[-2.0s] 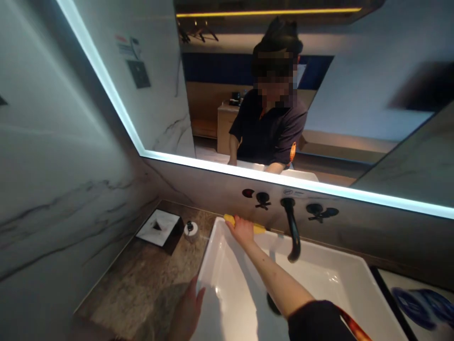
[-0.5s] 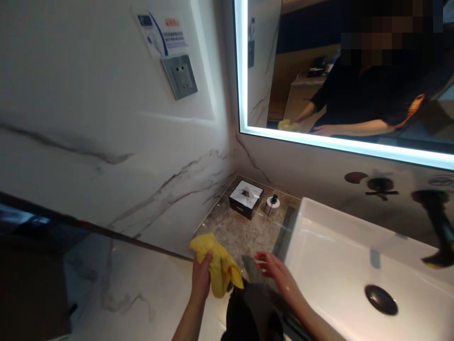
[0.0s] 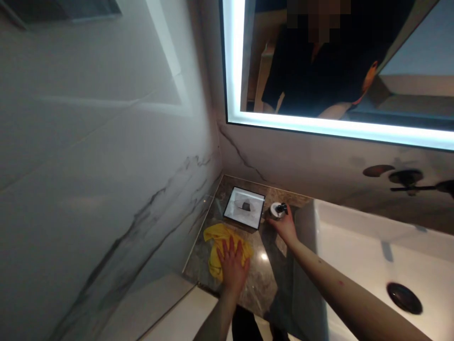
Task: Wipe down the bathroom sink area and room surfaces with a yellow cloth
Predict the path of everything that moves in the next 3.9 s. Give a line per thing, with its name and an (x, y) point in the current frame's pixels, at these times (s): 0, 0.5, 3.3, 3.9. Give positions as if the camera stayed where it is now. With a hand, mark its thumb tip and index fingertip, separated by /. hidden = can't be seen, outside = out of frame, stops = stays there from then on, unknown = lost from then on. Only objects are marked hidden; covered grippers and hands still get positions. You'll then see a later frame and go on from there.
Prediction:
yellow cleaning cloth: (224, 248) (276, 208) (306, 259) hidden
white pump soap bottle: (277, 212) (323, 219) hidden hidden
left hand: (248, 259)/(241, 243) (289, 216)/(284, 206) (293, 241)/(316, 254) unknown
right hand: (268, 218)/(279, 203) (319, 225)/(337, 214) unknown

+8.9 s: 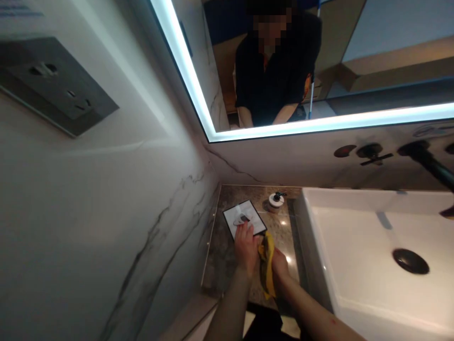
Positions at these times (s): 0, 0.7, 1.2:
yellow cleaning cloth: (259, 257) (232, 285) (226, 259)
left hand: (251, 236)/(251, 226) (232, 224)/(222, 218) (210, 226)/(214, 222)

